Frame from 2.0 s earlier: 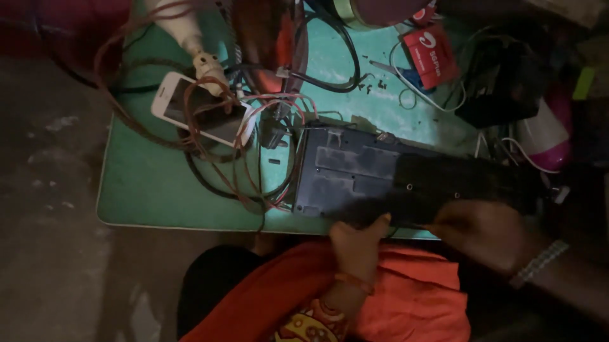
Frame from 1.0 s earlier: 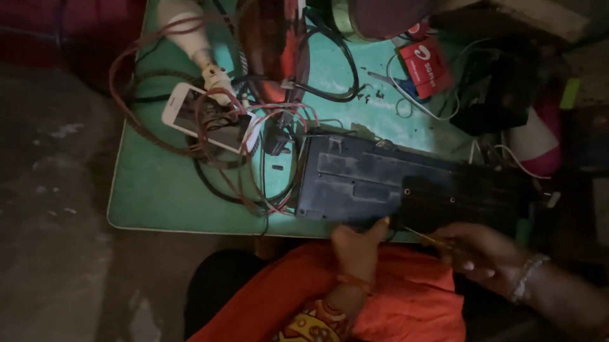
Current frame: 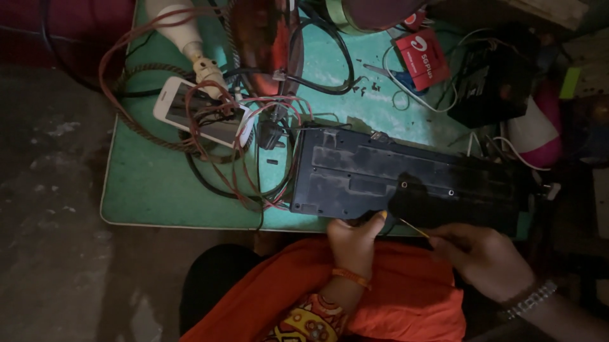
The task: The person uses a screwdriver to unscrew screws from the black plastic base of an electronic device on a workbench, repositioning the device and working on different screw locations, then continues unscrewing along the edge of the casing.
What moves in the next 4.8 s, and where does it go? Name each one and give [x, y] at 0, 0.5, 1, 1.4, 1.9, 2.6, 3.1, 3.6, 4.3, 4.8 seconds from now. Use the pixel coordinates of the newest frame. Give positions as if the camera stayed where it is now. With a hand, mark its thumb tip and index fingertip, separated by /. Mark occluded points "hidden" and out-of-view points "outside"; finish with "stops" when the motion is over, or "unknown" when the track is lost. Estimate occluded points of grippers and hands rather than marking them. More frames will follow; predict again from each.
black keyboard: [407, 181] [408, 181] [406, 181] [403, 182] [405, 181] [410, 184] [410, 182] [406, 178] [413, 182] [421, 184]
yellow-handled screwdriver: [434, 239] [433, 241] [423, 230] [418, 232] [429, 244] [433, 244] [427, 230] [424, 228] [413, 224] [447, 244]
right hand: [431, 243]/[430, 235] [431, 243]/[428, 237] [439, 251]/[424, 229] [417, 235]/[420, 238] [430, 238]/[413, 249] [440, 258]/[436, 237] [426, 242]/[416, 225] [428, 219]/[426, 234] [407, 224]/[413, 212] [451, 254]/[457, 236]

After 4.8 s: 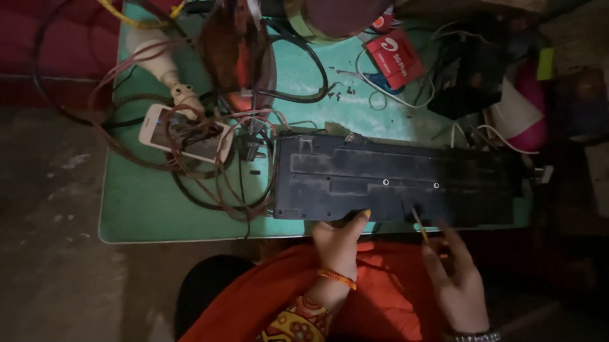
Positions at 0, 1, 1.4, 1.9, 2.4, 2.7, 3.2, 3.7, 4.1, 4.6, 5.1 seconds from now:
yellow-handled screwdriver: [425, 237] [417, 242] [415, 236] [393, 224] [422, 223] [423, 223] [417, 219] [414, 220] [412, 232] [396, 237] [411, 238]
left hand: [364, 214]/[360, 220] [365, 215]/[360, 208] [364, 215]/[362, 215] [363, 212]/[353, 216] [365, 213]/[359, 213] [365, 213]/[358, 214] [367, 214]/[360, 213] [365, 212]/[359, 220] [367, 211]/[356, 224] [365, 207]/[357, 202] [365, 208]/[362, 216]
right hand: [428, 247]/[436, 228] [425, 255]/[427, 240] [421, 246]/[412, 224] [409, 239]/[406, 232] [425, 212]/[419, 214] [412, 232]/[418, 229] [422, 230]/[413, 209] [425, 230]/[408, 216] [408, 235]/[416, 251] [396, 232]/[386, 248] [420, 247]/[407, 240]

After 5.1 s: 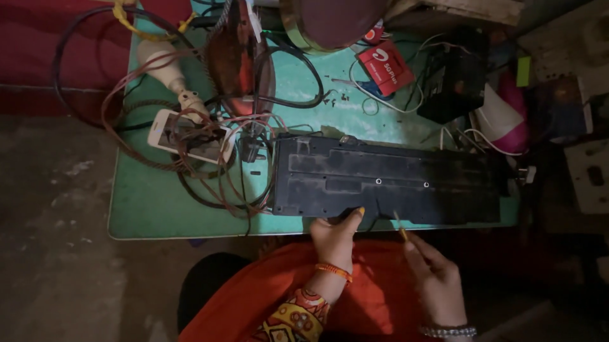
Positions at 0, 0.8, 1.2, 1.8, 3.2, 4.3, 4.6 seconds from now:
black keyboard: [384, 181] [383, 180] [381, 177] [381, 180] [394, 175] [393, 171] [384, 180]
yellow-handled screwdriver: [405, 237] [404, 231] [397, 226] [396, 227] [413, 153] [524, 189] [523, 227]
left hand: [360, 208]/[357, 216] [358, 209]/[355, 210] [356, 209]/[350, 226] [357, 210]/[351, 218] [361, 208]/[354, 203] [354, 200]/[347, 198] [350, 203]/[325, 191]
right hand: [414, 245]/[402, 238] [409, 242]/[395, 218] [408, 247]/[387, 218] [393, 230]/[386, 233] [391, 149]/[392, 143] [525, 178]/[526, 179] [512, 215]/[511, 213]

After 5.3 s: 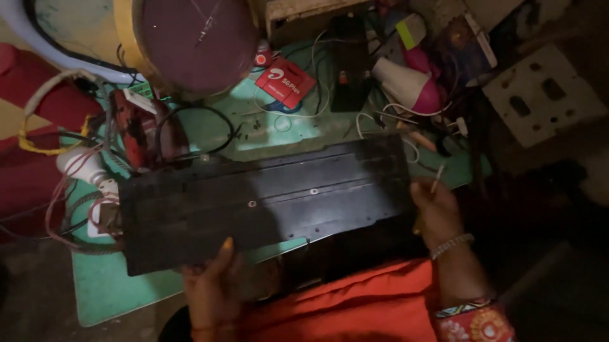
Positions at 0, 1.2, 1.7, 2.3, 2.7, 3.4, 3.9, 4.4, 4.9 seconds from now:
black keyboard: [269, 203] [266, 220] [251, 239] [256, 224] [255, 214] [248, 216] [245, 218] [241, 221] [244, 227]
yellow-handled screwdriver: [431, 194] [416, 189] [393, 160] [427, 167] [413, 168] [391, 177] [389, 177] [364, 192] [387, 193]
left hand: [228, 260]/[221, 254] [240, 293]/[195, 290] [342, 160]/[339, 159] [350, 161]/[352, 151] [351, 158]/[352, 147] [357, 164]/[359, 153] [357, 164]/[358, 152] [346, 161]/[353, 149] [342, 164]/[339, 157]
right hand: [415, 186]/[412, 184] [390, 186]/[393, 188] [371, 160]/[371, 156] [399, 161]/[403, 156] [382, 166]/[385, 159] [375, 170]/[381, 160] [376, 169]/[384, 163] [362, 189]/[360, 163] [383, 175]/[376, 163]

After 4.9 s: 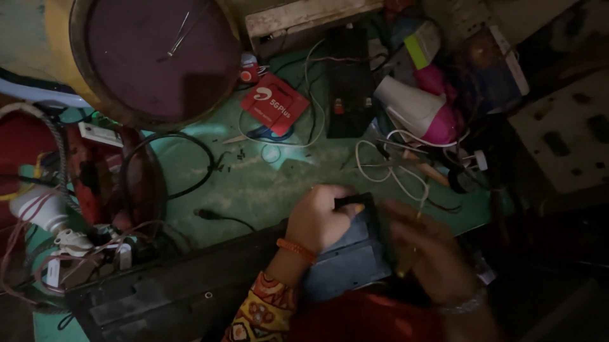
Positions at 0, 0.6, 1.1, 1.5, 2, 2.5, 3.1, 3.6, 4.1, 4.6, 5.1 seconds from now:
yellow-handled screwdriver: [411, 242] [433, 204] [442, 200] [413, 202] [408, 201] [396, 199] [401, 191] [401, 191] [398, 192] [425, 193] [409, 199]
left hand: [357, 206]/[354, 193] [342, 202]/[345, 198] [342, 207]/[343, 203] [343, 208]/[347, 200] [343, 206]/[348, 202] [342, 208]/[344, 206] [342, 208]/[344, 206] [342, 208]/[344, 206] stops
right hand: [408, 221]/[399, 200] [432, 216]/[436, 194] [453, 201]/[457, 190] [414, 203]/[415, 194] [407, 205]/[413, 191] [394, 199]/[397, 189] [378, 188]/[401, 168] [387, 193]/[393, 185] [375, 194]/[389, 178] [431, 192]/[430, 189] [406, 201]/[400, 193]

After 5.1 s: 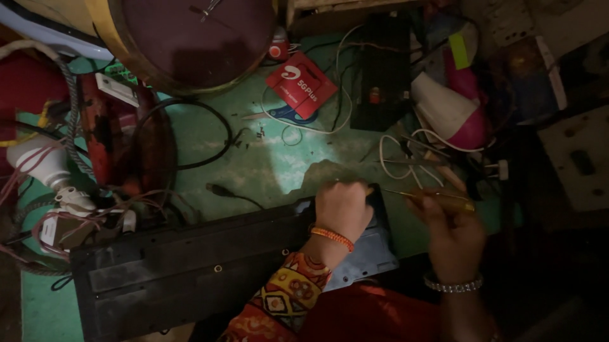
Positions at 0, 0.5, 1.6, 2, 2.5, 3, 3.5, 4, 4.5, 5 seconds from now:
yellow-handled screwdriver: [433, 199] [431, 199] [430, 199] [430, 199] [425, 202] [423, 200] [431, 179] [414, 195] [406, 181] [418, 178]
left hand: [364, 203]/[361, 202] [361, 203]/[359, 203] [361, 202]/[360, 202] [362, 202]/[361, 199] [364, 202]/[360, 202] [363, 202]/[360, 203] [360, 201]/[358, 199] [373, 201]/[383, 193] [377, 191]/[389, 183] [347, 174]/[356, 156]
right hand: [430, 201]/[424, 193] [426, 202]/[421, 194] [424, 200]/[420, 195] [426, 199]/[421, 194] [420, 203]/[416, 195] [411, 203]/[418, 191] [407, 175]/[415, 178] [392, 188]/[402, 208] [414, 197]/[448, 156] [406, 188]/[423, 160]

